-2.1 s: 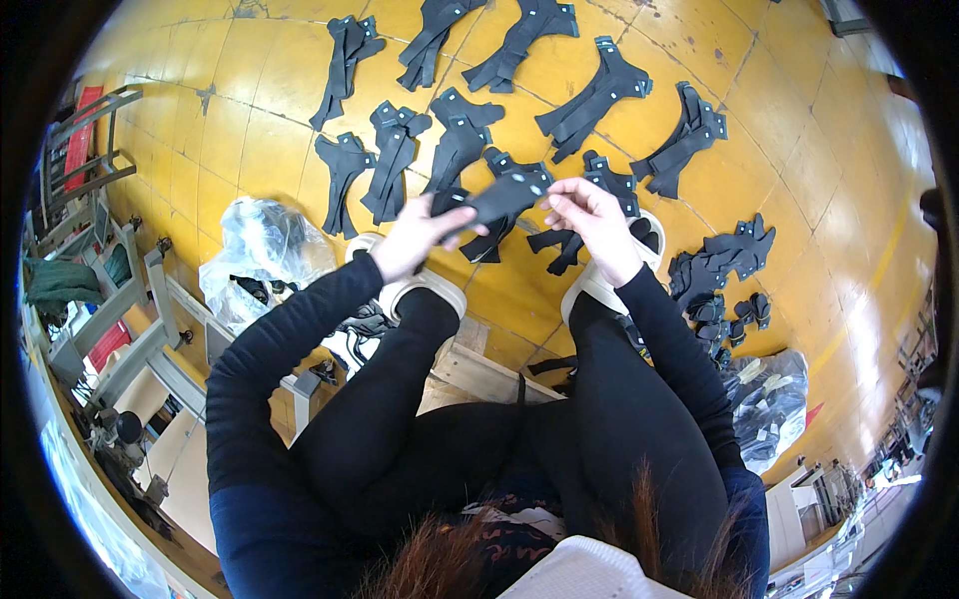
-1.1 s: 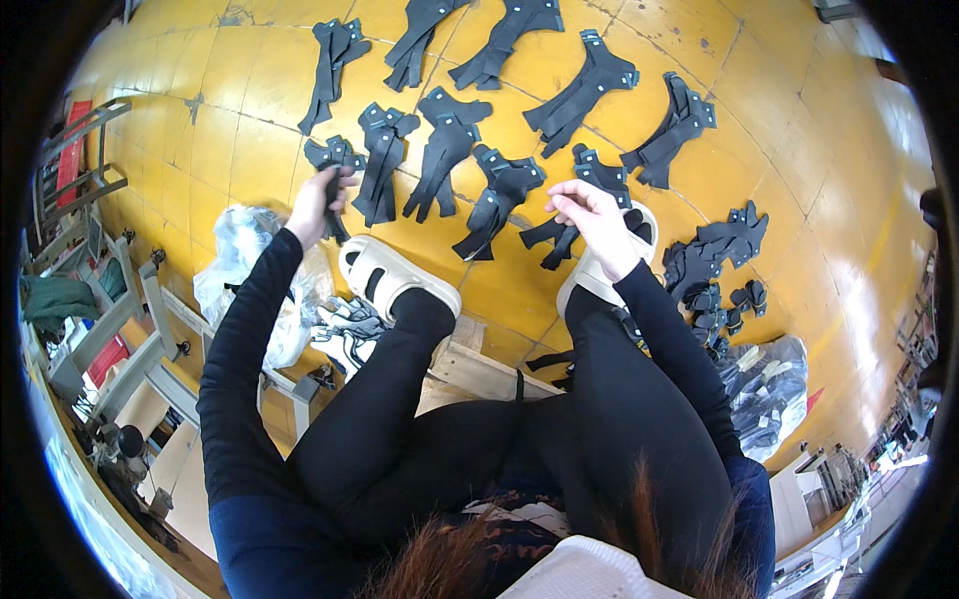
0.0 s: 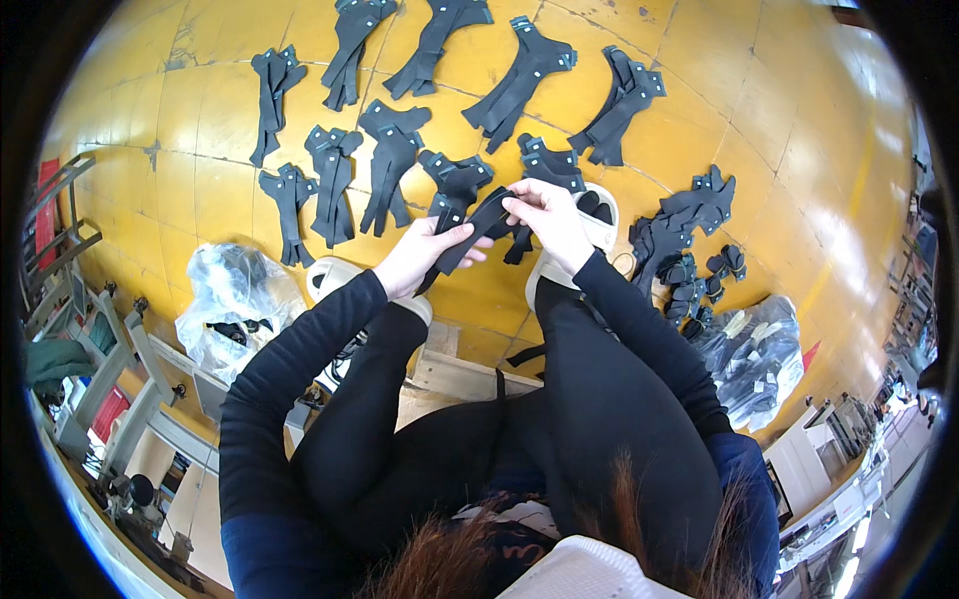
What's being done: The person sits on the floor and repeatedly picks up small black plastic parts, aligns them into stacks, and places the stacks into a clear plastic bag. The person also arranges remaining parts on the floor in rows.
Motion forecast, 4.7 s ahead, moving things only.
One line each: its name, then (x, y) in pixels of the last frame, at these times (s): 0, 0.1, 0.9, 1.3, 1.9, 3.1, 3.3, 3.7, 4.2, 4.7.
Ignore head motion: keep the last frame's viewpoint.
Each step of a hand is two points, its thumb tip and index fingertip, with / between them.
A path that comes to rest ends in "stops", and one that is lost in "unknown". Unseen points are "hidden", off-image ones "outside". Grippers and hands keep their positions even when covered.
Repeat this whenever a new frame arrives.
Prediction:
small stack of black straps: (462, 243) (451, 244) (470, 214) (378, 119) (256, 143) (291, 134) (292, 134) (337, 155) (384, 240) (503, 218)
single black strap: (479, 225) (483, 227) (520, 184) (528, 199) stops
left hand: (470, 222)/(483, 225) (472, 232)/(481, 238) (495, 214)/(497, 218) (399, 108)/(405, 111) (265, 113)/(266, 116) (303, 111)/(306, 115) (305, 113)/(308, 117) (344, 154)/(346, 154) (385, 230)/(386, 224) (506, 210)/(509, 202)
right hand: (506, 204)/(505, 197) (512, 207)/(510, 200) (546, 161)/(545, 153) (563, 174)/(559, 164) (561, 200)/(558, 195) unknown

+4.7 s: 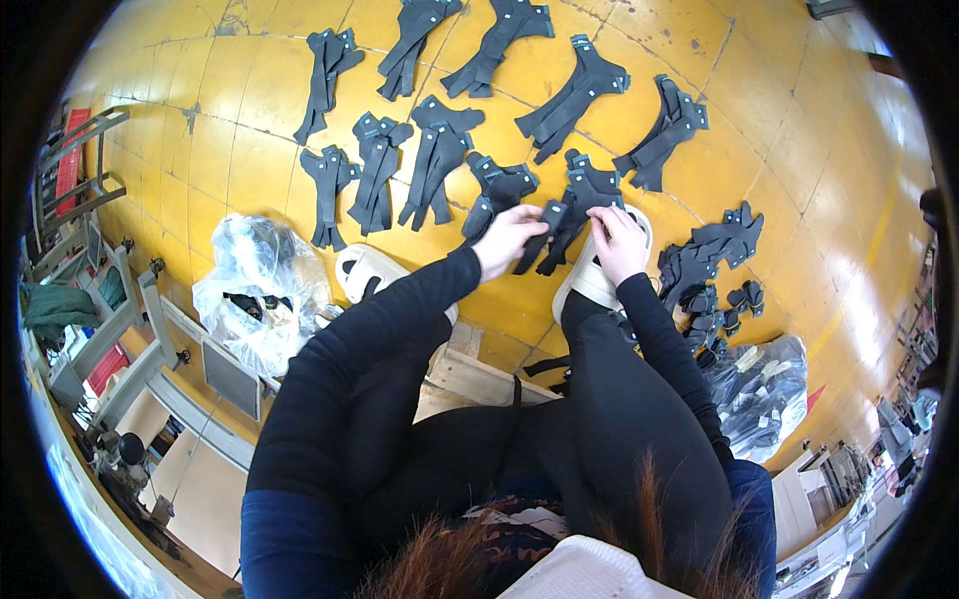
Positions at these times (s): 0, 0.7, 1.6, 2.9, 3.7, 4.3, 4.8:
narrow banded bundle of black straps: hidden hidden (324, 340) (239, 384) (275, 351) stops
thick fanned bundle of black straps: hidden hidden (237, 326) (237, 326) (237, 326) (233, 329) (215, 393)
left hand: (545, 226)/(548, 218) (499, 297)/(504, 292) (341, 337)/(336, 336) (289, 328)/(274, 326) (294, 320)/(282, 305) (261, 293)/(254, 295) (248, 352)/(247, 323)
right hand: (597, 220)/(595, 216) (612, 212)/(607, 206) (653, 216)/(647, 207) (634, 229)/(627, 226) (646, 241)/(638, 235) (648, 247)/(643, 235) (643, 241)/(638, 235)

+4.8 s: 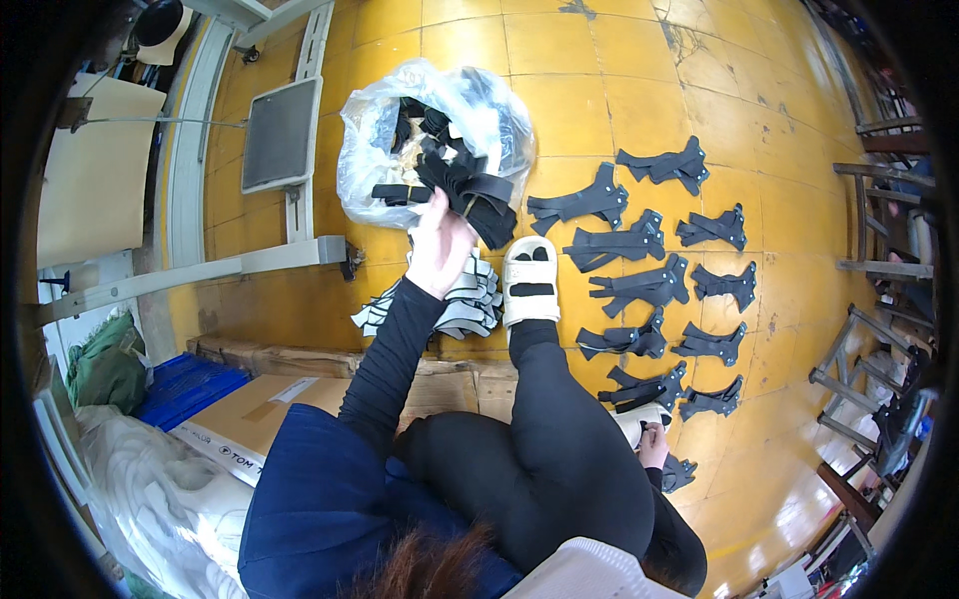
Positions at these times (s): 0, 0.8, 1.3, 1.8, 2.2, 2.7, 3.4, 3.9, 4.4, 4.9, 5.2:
thick fanned bundle of black straps: (469, 195) (598, 255) (612, 252) (566, 259) (452, 186) (445, 177) (415, 206) stops
long banded bundle of black straps: (445, 182) (445, 182) (445, 182) (445, 182) hidden hidden (441, 188) (401, 179) (480, 203) (501, 218) (481, 200)
left hand: (437, 185)/(463, 169) (574, 246)/(574, 237) (583, 246)/(563, 218) (553, 246)/(556, 244) (453, 189)/(431, 176) (450, 184)/(435, 162) (448, 202)/(422, 177) (397, 168)/(394, 166) (439, 171)/(454, 168) (516, 204)/(494, 162) (506, 180)/(459, 140)

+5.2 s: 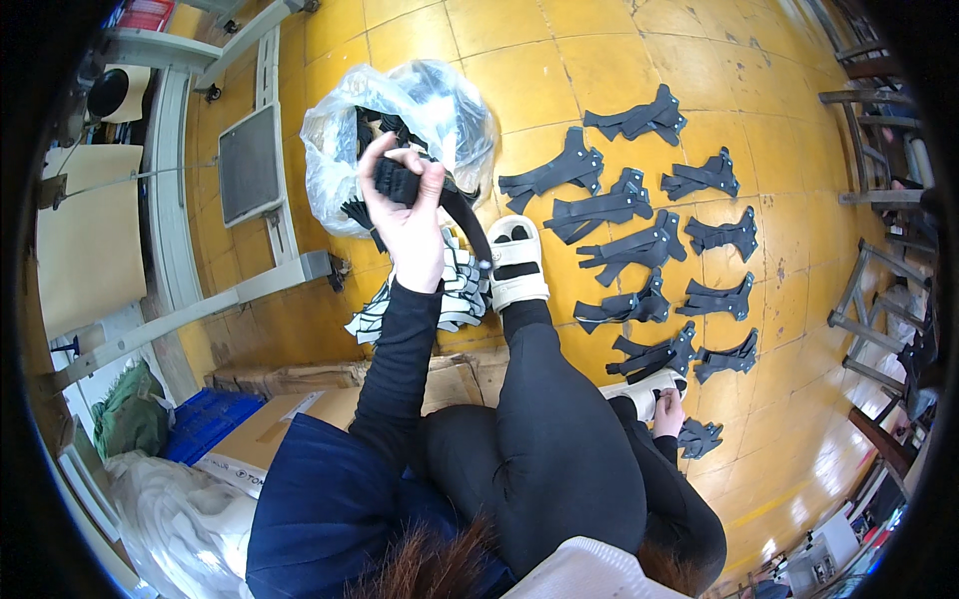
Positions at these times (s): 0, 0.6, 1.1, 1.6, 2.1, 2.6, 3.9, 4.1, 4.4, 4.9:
curved bundle of black straps: (364, 127) (364, 127) (364, 127) (364, 127) (360, 129) (363, 139) (448, 183) (436, 194) (421, 192) (421, 192)
left hand: (446, 167)/(389, 138) (355, 162)/(349, 146) (339, 160)/(347, 146) (425, 174)/(414, 159) (371, 144)/(359, 136) (368, 153)/(351, 138) (440, 194)/(450, 202) (422, 204)/(411, 182) (474, 118)/(468, 101) (410, 146)/(408, 128)

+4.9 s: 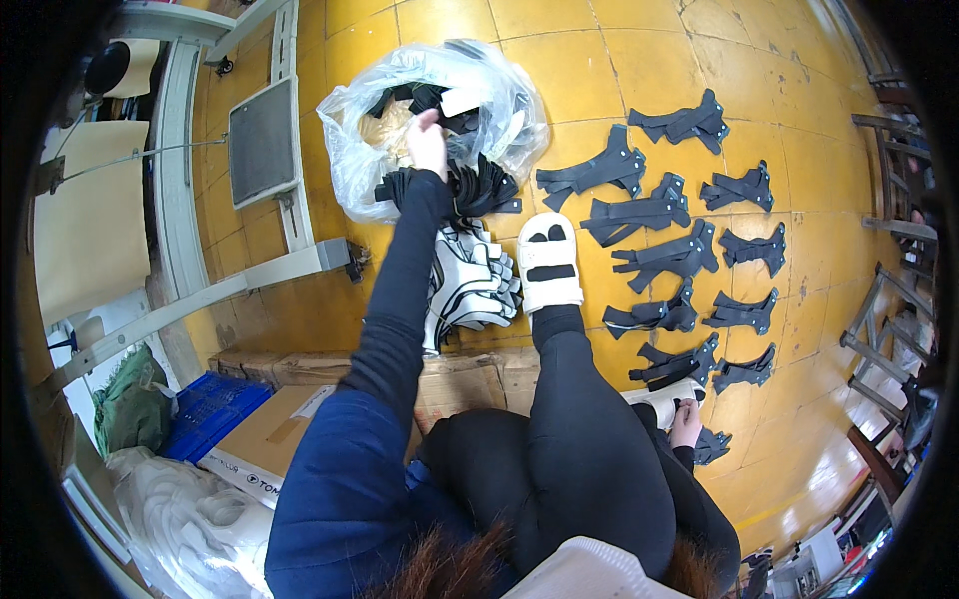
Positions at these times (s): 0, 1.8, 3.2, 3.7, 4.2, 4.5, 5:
short bundle of black straps: (436, 132) (490, 199) (486, 179) stops
bundle of black straps with white labels: (393, 97) (393, 97) (393, 97) (407, 100) (393, 141) (437, 169) (596, 221)
left hand: (435, 129)/(433, 110) (471, 188)/(487, 190) (455, 100)/(452, 100) (424, 104)/(412, 99) (372, 137)/(380, 122) (366, 163)/(415, 142) (541, 207)/(548, 196)

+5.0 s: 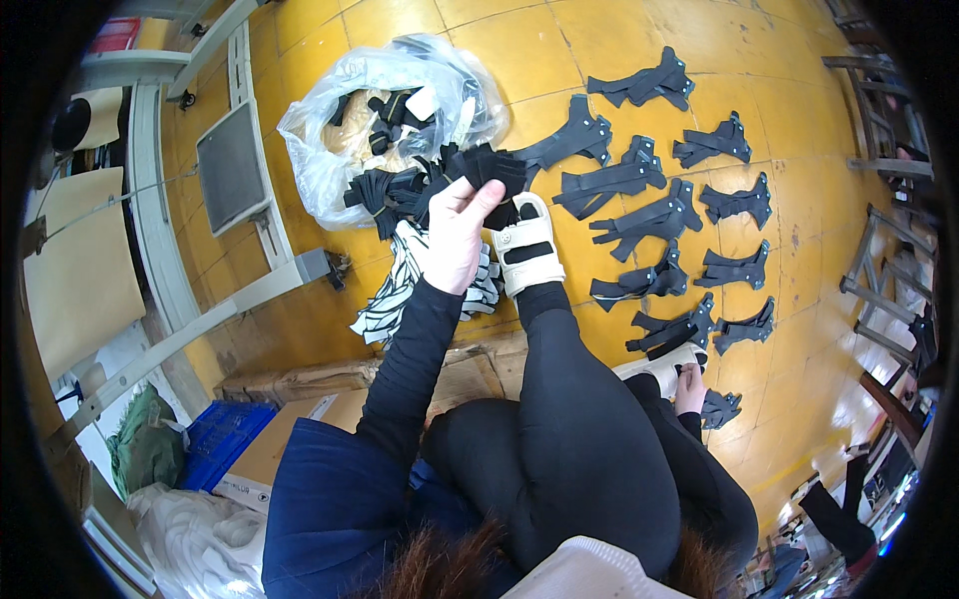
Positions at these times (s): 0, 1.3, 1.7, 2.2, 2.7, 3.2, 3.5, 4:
bundle of black straps with white labels: (489, 177) (503, 214) (502, 213) (523, 216) (586, 239) (786, 322) (806, 338) (815, 343)
left hand: (500, 187)/(506, 174) (491, 220)/(503, 214) (493, 222)/(496, 223) (499, 232)/(506, 230) (524, 242)/(521, 246) (689, 307)/(689, 304) (707, 326)/(715, 320) (691, 306)/(737, 293)
right hand: (684, 374)/(685, 369) (684, 374)/(684, 369) (684, 373)/(684, 369) (684, 373)/(684, 368) (684, 371)/(682, 367) (718, 338)/(722, 302) (722, 328)/(740, 291) (731, 334)/(727, 330)

